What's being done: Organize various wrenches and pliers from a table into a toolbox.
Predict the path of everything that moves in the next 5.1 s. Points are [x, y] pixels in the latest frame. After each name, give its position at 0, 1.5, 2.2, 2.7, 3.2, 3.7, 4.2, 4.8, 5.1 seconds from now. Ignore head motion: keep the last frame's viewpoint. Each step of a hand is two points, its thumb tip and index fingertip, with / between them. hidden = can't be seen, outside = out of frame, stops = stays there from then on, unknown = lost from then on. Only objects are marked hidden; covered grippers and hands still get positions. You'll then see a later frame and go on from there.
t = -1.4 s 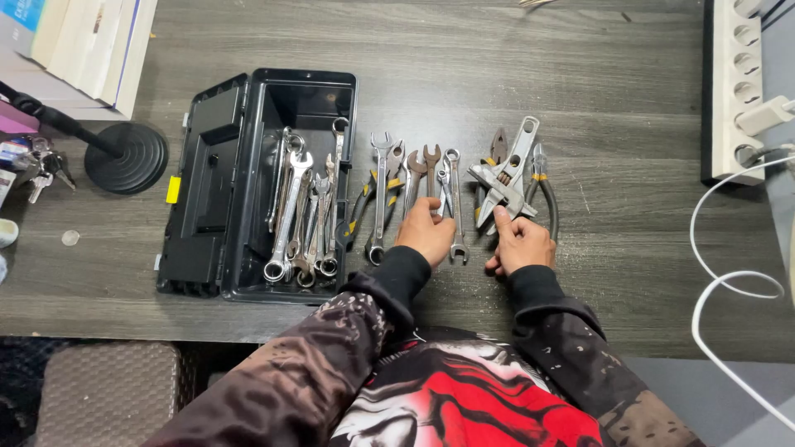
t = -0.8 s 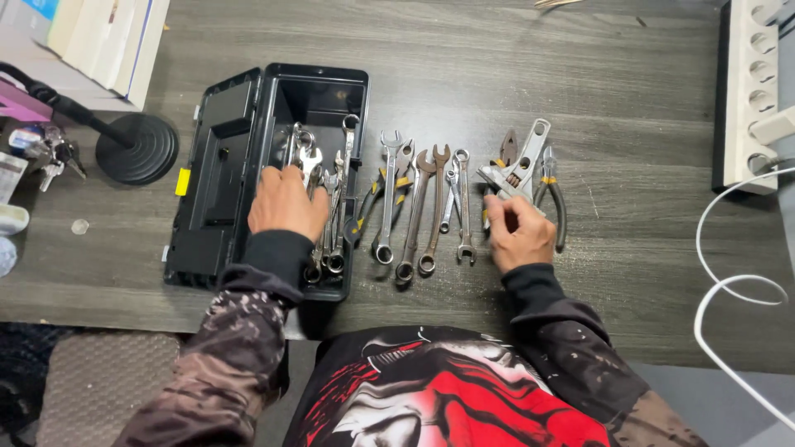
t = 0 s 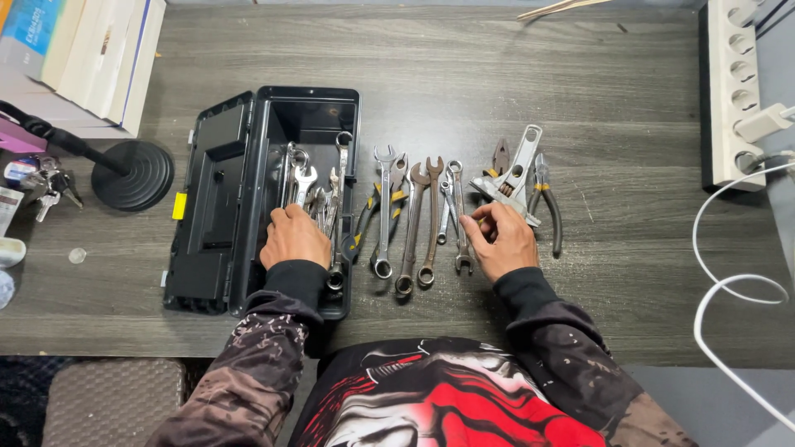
short open-ended steel wrench: hidden [396, 200] [414, 221] stops
short chrome combination wrench: hidden hidden hidden hidden [309, 219] [366, 183] [407, 205] [428, 219] [428, 219]
left hand: [311, 226]/[294, 221] [401, 229]/[386, 218] [301, 194]/[284, 187] [320, 243]/[303, 236] [310, 234]/[297, 234] [355, 196]/[357, 197] [402, 222]/[401, 220] [355, 174]/[356, 175] [315, 214]/[288, 206]

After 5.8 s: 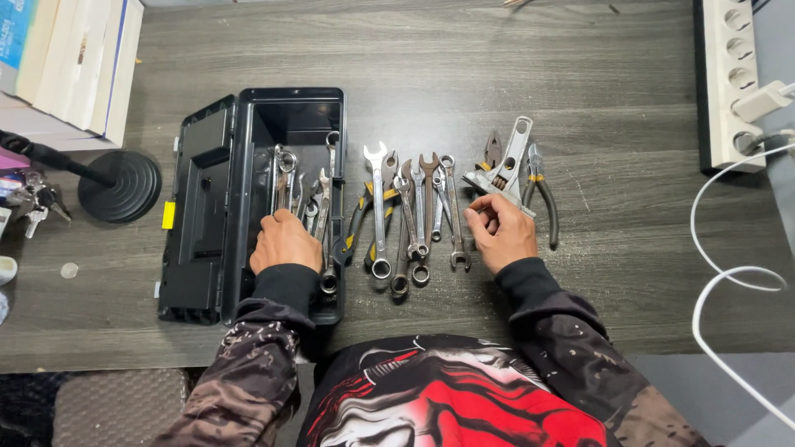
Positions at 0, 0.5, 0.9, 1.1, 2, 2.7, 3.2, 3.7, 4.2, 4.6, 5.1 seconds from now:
large shiny combination wrench: [283, 205] [322, 155] [385, 191] [376, 192] [369, 201] [363, 216] stops
long offset double ring wrench: [330, 211] [330, 211] [330, 211] [330, 211] [330, 211] [330, 211] [330, 211] [329, 210] [326, 207] [322, 198] [367, 157]
left hand: [302, 236]/[283, 224] [319, 164]/[308, 161] [384, 220]/[392, 208] [389, 230]/[383, 206] [399, 235]/[378, 202] [330, 236]/[305, 233] [329, 234]/[309, 244] [327, 227]/[313, 226] [328, 224]/[314, 227] [316, 212]/[311, 223] [362, 168]/[370, 175]
right hand: [468, 214]/[475, 212] [470, 214]/[477, 212] [470, 213]/[476, 211] [470, 214]/[475, 213] [469, 214]/[474, 213] [470, 215]/[475, 213] [469, 215]/[475, 213] [469, 216]/[475, 215] [469, 216]/[475, 215] [470, 215]/[475, 214] [458, 195]/[462, 199]

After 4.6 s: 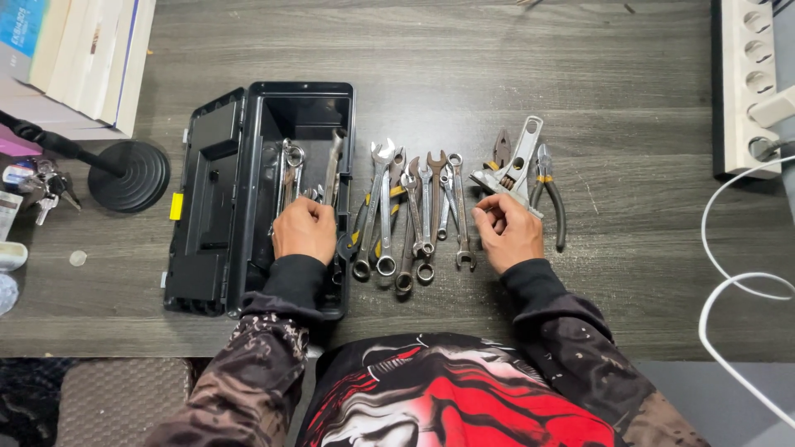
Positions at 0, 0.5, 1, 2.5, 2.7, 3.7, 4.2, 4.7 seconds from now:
long offset double ring wrench: [329, 192] [374, 152] [478, 150] [570, 184] stops
long tarnished combination wrench: [325, 214] [325, 214] [325, 214] [324, 217] [324, 217] [313, 201] [347, 144] [410, 197]
left hand: [323, 206]/[318, 217] [369, 163]/[377, 170] [438, 180]/[438, 176] [334, 227]/[313, 222] [333, 229]/[314, 226] [317, 212]/[306, 221] [345, 150]/[357, 156] [406, 208]/[409, 199]
right hand: [476, 213]/[482, 212] [465, 193]/[468, 196] [484, 180]/[475, 184] [575, 211]/[579, 209] [567, 210]/[581, 203] [478, 205]/[507, 172] stops

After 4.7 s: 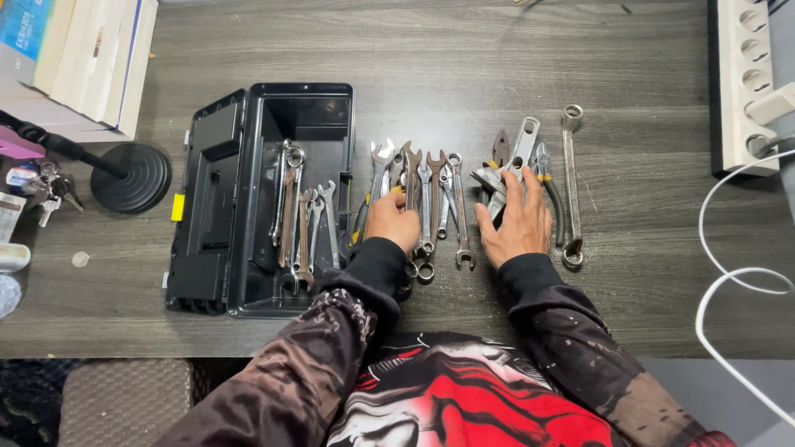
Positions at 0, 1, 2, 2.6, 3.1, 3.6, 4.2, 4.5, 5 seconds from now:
long tarnished combination wrench: [411, 199] [417, 203] [420, 212] stops
large wide chrome combination wrench: [292, 221] [292, 221] [292, 221] [292, 221] [296, 192] [302, 199] [310, 200] [319, 204] [316, 155]
left hand: [407, 210]/[410, 200] [425, 209]/[402, 195] [332, 226]/[293, 209] [318, 226]/[288, 216] [313, 228]/[300, 216] [318, 224]/[299, 218] [324, 222]/[302, 208] [325, 218]/[308, 213] [319, 157]/[316, 157]

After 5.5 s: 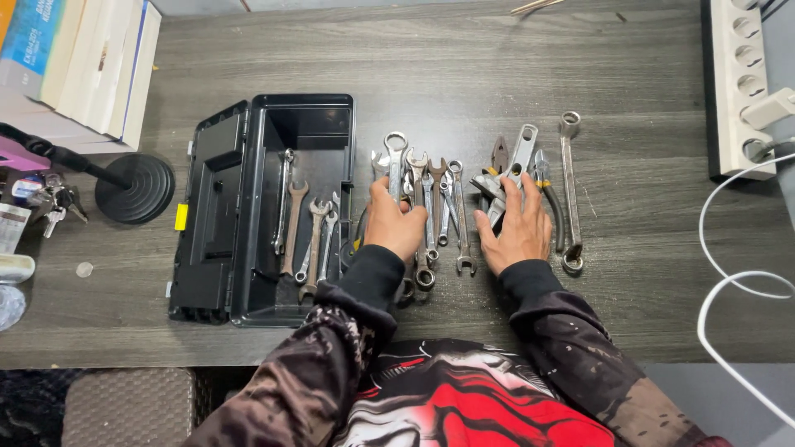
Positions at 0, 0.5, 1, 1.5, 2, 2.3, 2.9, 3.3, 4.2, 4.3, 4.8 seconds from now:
large wide chrome combination wrench: [394, 199] [384, 202] [382, 212] [380, 221] stops
rusty double open-ended wrench: [313, 251] [313, 251] [313, 251] [318, 236] [322, 224] [323, 225] [312, 196] [418, 192] [448, 225] stops
left hand: [419, 209]/[385, 180] [411, 223]/[374, 186] [415, 202]/[396, 165] [319, 205]/[296, 196] [335, 229]/[301, 221] [335, 231]/[311, 226] [308, 176]/[313, 184] [415, 180]/[421, 174] [456, 212]/[444, 190] [451, 212]/[442, 192] [315, 167]/[316, 161]

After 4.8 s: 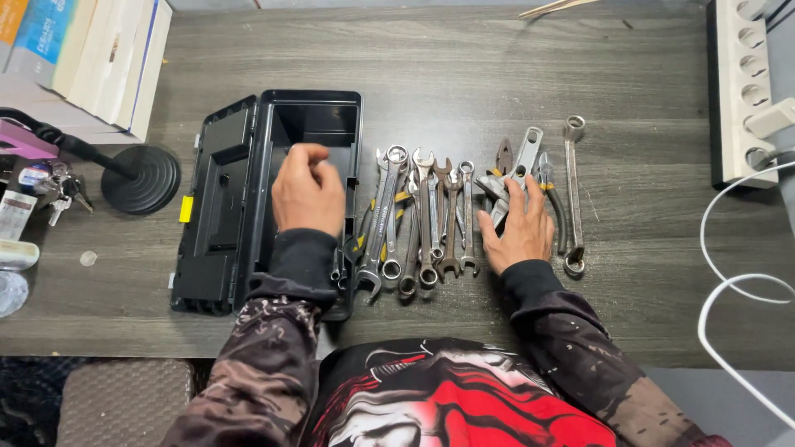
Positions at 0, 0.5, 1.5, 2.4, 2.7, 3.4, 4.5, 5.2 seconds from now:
small slim chrome combination wrench: [322, 230] [322, 230] [318, 218] [321, 217] [315, 201] [420, 193] hidden [415, 216]
left hand: [320, 162]/[320, 156] [339, 224]/[314, 219] [341, 229]/[301, 216] [330, 227]/[311, 218] [312, 200]/[308, 196] [423, 203]/[423, 209] [411, 190]/[420, 180] [341, 231]/[318, 228]

